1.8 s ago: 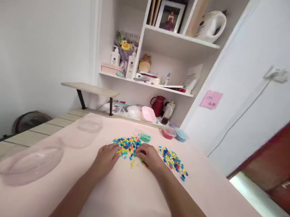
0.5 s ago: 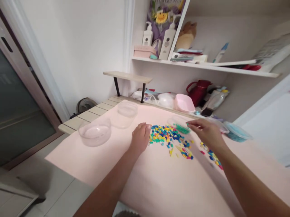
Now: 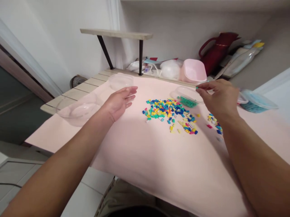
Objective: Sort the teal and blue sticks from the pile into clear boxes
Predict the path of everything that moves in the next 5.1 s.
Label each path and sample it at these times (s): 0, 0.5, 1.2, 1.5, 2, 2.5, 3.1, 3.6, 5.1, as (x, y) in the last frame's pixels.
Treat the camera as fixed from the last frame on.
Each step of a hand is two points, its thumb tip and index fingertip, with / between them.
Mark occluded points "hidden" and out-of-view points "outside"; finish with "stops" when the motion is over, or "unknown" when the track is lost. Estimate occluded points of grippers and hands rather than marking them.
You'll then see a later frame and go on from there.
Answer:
small teal stick: (197, 89) (194, 89) (214, 81) (213, 80) (208, 86) hidden hidden hidden hidden
small teal stick: hidden hidden hidden hidden hidden hidden (164, 114) (173, 117) (201, 88)
left hand: (132, 90)/(137, 89) (117, 86)/(120, 84) (126, 85)/(131, 88) (137, 85)/(134, 90) (130, 87)/(130, 94) (134, 97)/(134, 102) (139, 104)/(139, 110) (139, 104)/(139, 108) (141, 103)/(140, 108)
right hand: (198, 88)/(197, 87) (200, 89)/(196, 89) (219, 80)/(212, 81) (219, 80)/(210, 82) (209, 87)/(204, 88) (203, 89)/(194, 89) (173, 114)/(162, 112) (179, 121)/(174, 118) (204, 91)/(197, 89)

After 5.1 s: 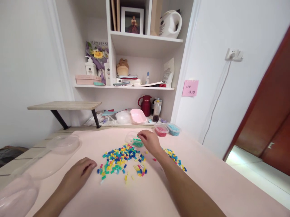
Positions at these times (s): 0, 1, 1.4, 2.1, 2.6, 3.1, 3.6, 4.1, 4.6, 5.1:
right hand: (140, 137)/(137, 137) (131, 165)/(127, 166) (134, 165)/(130, 165) (132, 149)/(133, 152) (132, 171)/(126, 169) (131, 166)/(129, 166) (143, 133)/(142, 131) (120, 167)/(114, 168) (123, 162)/(119, 167) (146, 132)/(143, 129)

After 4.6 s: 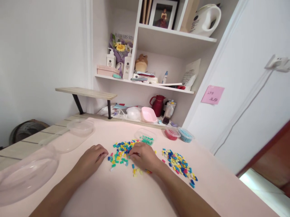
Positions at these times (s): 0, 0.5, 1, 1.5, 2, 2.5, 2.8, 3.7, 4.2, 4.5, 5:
small teal stick: hidden hidden hidden hidden hidden hidden hidden (130, 156) (154, 132) (153, 128) hidden
left hand: (106, 153)/(108, 158) (106, 154)/(108, 158) (107, 154)/(108, 158) (106, 154)/(108, 158) (109, 162)/(111, 158) (109, 158)/(110, 157) (121, 153)/(120, 155) (111, 138)/(114, 141) (115, 139)/(115, 145) stops
right hand: (132, 155)/(128, 158) (158, 130)/(156, 127) (127, 163)/(120, 151) (134, 156)/(130, 157) (134, 159)/(128, 159) (130, 157)/(130, 158) (135, 152)/(134, 154) (135, 155)/(130, 158) (155, 131)/(153, 132) (159, 129)/(157, 129) (144, 140)/(141, 140)

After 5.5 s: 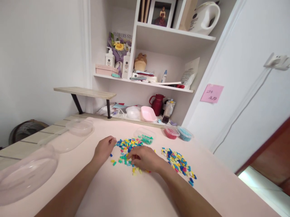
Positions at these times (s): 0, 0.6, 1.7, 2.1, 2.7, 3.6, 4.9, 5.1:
small teal stick: hidden hidden (125, 162) (125, 161) (134, 156) (131, 155) (129, 156) (132, 155)
left hand: (115, 140)/(116, 145) (116, 142)/(116, 147) (117, 143)/(117, 148) (117, 143)/(118, 148) (117, 143)/(117, 148) (117, 144)/(117, 149) stops
right hand: (135, 161)/(128, 160) (135, 162)/(131, 162) (148, 134)/(145, 135) (122, 169)/(121, 160) (140, 157)/(132, 157) (141, 160)/(133, 159) (135, 157)/(131, 158) (137, 156)/(134, 157)

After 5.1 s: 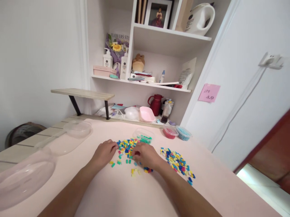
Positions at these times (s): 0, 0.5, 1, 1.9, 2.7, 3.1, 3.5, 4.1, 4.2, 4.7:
small teal stick: (131, 156) (152, 129) hidden hidden hidden hidden hidden hidden hidden hidden
small teal stick: hidden (130, 161) (130, 161) (129, 161) (147, 131) hidden hidden hidden hidden hidden
right hand: (136, 156)/(133, 158) (154, 129)/(151, 130) (133, 154)/(127, 156) (130, 165)/(129, 162) (149, 132)/(147, 131) (146, 137)/(142, 136) (129, 152)/(124, 154) (130, 159)/(126, 161) (130, 159)/(126, 160) (129, 161)/(124, 162)

